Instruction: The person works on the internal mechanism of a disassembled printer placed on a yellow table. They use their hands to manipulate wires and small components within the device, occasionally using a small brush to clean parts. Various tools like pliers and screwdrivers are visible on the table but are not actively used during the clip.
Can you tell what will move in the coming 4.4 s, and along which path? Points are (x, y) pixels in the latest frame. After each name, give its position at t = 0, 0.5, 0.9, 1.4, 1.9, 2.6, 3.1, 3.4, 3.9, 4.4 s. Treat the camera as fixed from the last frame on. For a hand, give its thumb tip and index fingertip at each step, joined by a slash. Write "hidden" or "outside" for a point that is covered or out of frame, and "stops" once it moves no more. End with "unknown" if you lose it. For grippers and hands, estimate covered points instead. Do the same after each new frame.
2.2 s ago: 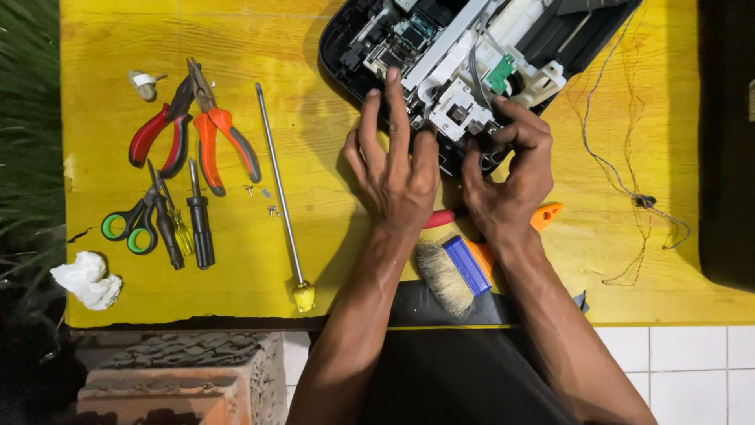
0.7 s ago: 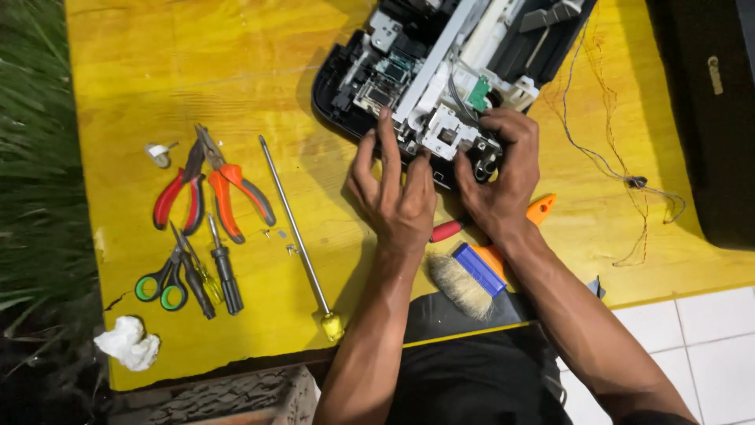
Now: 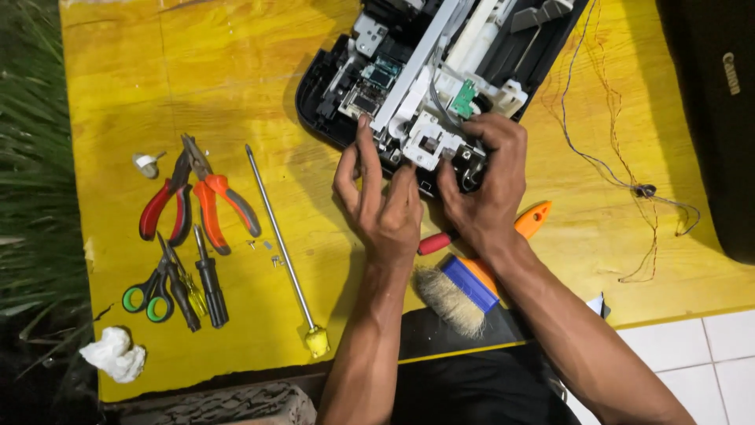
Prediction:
left hand: (404, 153)/(410, 168) (399, 157)/(407, 171) (408, 153)/(408, 164) (408, 155)/(411, 159) (415, 166)/(412, 162) (410, 157)/(409, 159) (400, 156)/(410, 164) stops
right hand: (452, 149)/(471, 129) (450, 150)/(466, 127) (453, 147)/(469, 125) (451, 150)/(468, 132) (449, 152)/(475, 144) (448, 156)/(472, 148) (444, 158)/(468, 143) (448, 158)/(476, 144) (448, 155)/(487, 128) (448, 152)/(485, 129)

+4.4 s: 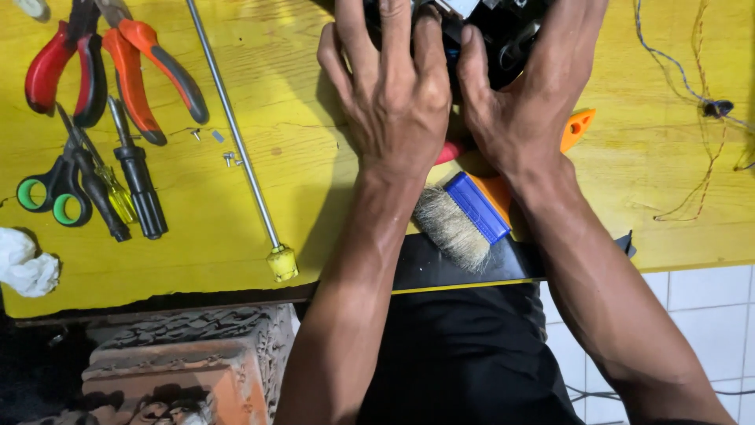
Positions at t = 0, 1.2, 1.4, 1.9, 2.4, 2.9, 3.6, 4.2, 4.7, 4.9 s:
left hand: (418, 6)/(422, 31) (434, 37)/(425, 48) (433, 30)/(425, 48) (429, 27)/(417, 39) (424, 34)/(418, 40) (400, 74)/(414, 59) (413, 20)/(414, 33) (416, 22)/(423, 20) (402, 1)/(414, 21) outside/(413, 27)
right hand: (481, 20)/outside (480, 26)/outside (485, 23)/outside (455, 25)/outside (428, 10)/(461, 24) (447, 31)/outside (430, 24)/(455, 17) (431, 13)/(465, 33) (431, 2)/(455, 32) (429, 6)/(445, 26)

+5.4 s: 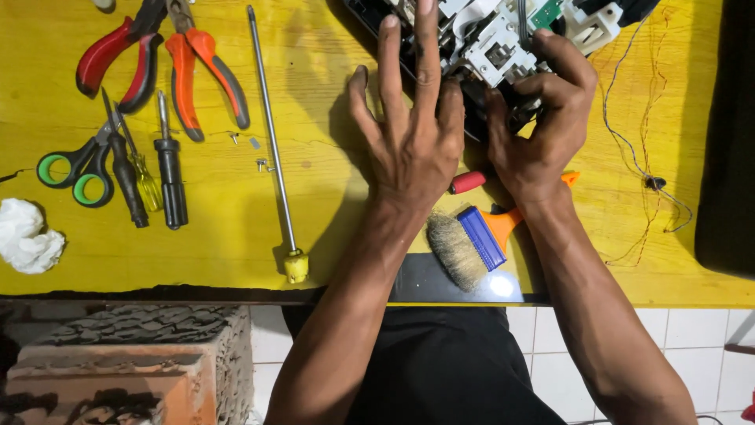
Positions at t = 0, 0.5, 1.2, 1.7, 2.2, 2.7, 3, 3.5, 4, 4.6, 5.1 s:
small white wire connector with thin cable: hidden hidden hidden hidden hidden hidden hidden hidden (464, 79) (465, 81) (456, 99)
left hand: (433, 63)/(444, 95) (437, 66)/(443, 97) (441, 58)/(447, 85) (441, 59)/(449, 88) (447, 62)/(450, 87) (445, 70)/(447, 97) (452, 67)/(448, 87) (456, 71)/(452, 95) (455, 69)/(448, 85) (461, 74)/(451, 78) (415, 85)/(444, 87)
right hand: (501, 83)/(525, 84) (504, 81)/(527, 83) (501, 80)/(538, 81) (502, 81)/(542, 62) (504, 86)/(537, 68) (503, 87)/(540, 68) (502, 88)/(540, 76) (509, 88)/(536, 72) (507, 88)/(538, 65) stops

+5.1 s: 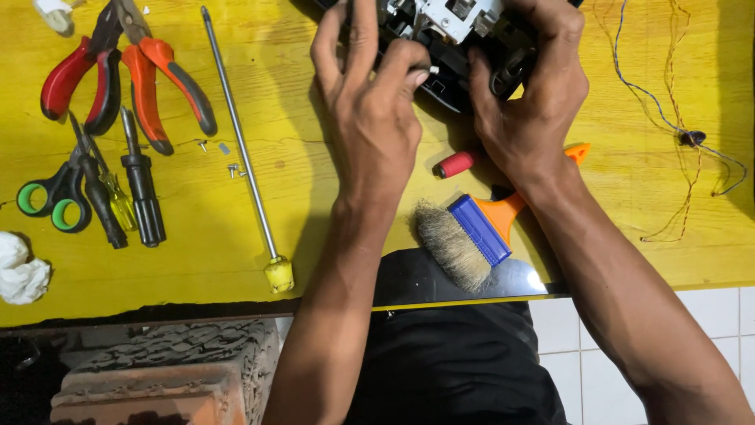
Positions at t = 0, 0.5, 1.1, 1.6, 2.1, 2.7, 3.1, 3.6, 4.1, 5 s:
small white wire connector with thin cable: (433, 70) (431, 78) (431, 62) (437, 63) (428, 42) (430, 47) (433, 39) hidden hidden (430, 44)
left hand: (387, 62)/(417, 58) (416, 72)/(421, 73) (418, 58)/(415, 61) (413, 59)/(422, 67) (414, 41)/(423, 54) (420, 46)/(423, 62) (414, 26)/(419, 70) (415, 25)/(422, 70) (414, 35)/(429, 69) (437, 45)/(422, 48)
right hand: (487, 46)/(519, 9) (485, 45)/(522, 12) (485, 44)/(522, 16) (483, 41)/(526, 30) (479, 44)/(529, 10) (484, 43)/(519, 7) (483, 47)/(523, 12) (483, 44)/(517, 8) (493, 40)/outside (491, 38)/outside

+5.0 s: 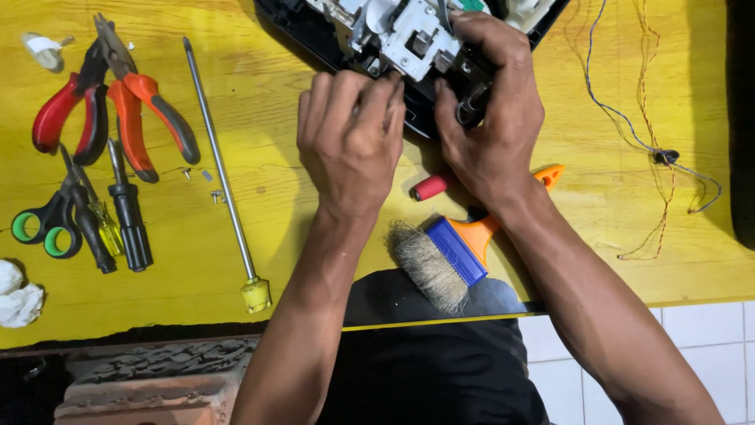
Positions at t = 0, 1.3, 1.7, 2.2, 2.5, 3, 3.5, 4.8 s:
small white wire connector with thin cable: (398, 74) (388, 74) (394, 86) (394, 99) (396, 100) (398, 97) (403, 84) (392, 74)
left hand: (404, 75)/(390, 78) (379, 70)/(384, 95) (376, 91)/(383, 98) (384, 97)/(391, 96) (399, 114)/(380, 107) (390, 107)/(394, 105) (405, 97)/(406, 96) (381, 69)/(394, 69)
right hand: (452, 70)/(466, 30) (451, 75)/(469, 27) (435, 90)/(465, 34) (416, 95)/(418, 105) (412, 104)/(424, 106) (409, 103)/(423, 104) (420, 116)/(415, 115) (460, 104)/(458, 100)

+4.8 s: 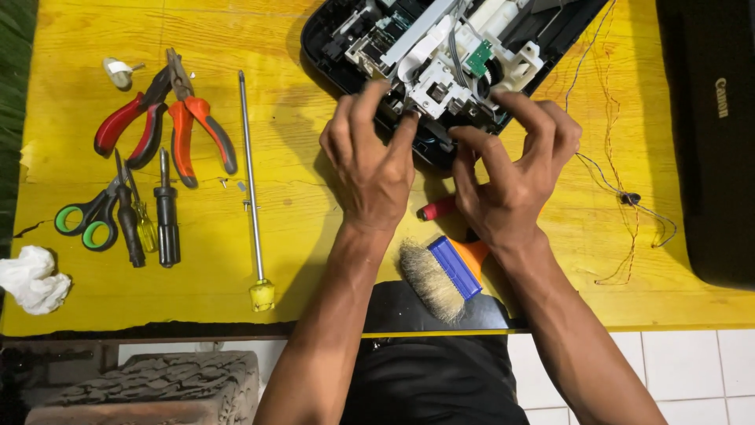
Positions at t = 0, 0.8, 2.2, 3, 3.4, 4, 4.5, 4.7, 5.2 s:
left hand: (401, 108)/(416, 106) (406, 105)/(407, 121) (391, 104)/(404, 134) (411, 121)/(408, 120) (399, 105)/(406, 124) (419, 104)/(406, 119) (410, 103)/(405, 118) stops
right hand: (465, 137)/(464, 133) (450, 134)/(456, 122) (445, 135)/(455, 119) (445, 130)/(455, 114) (444, 132)/(452, 114) stops

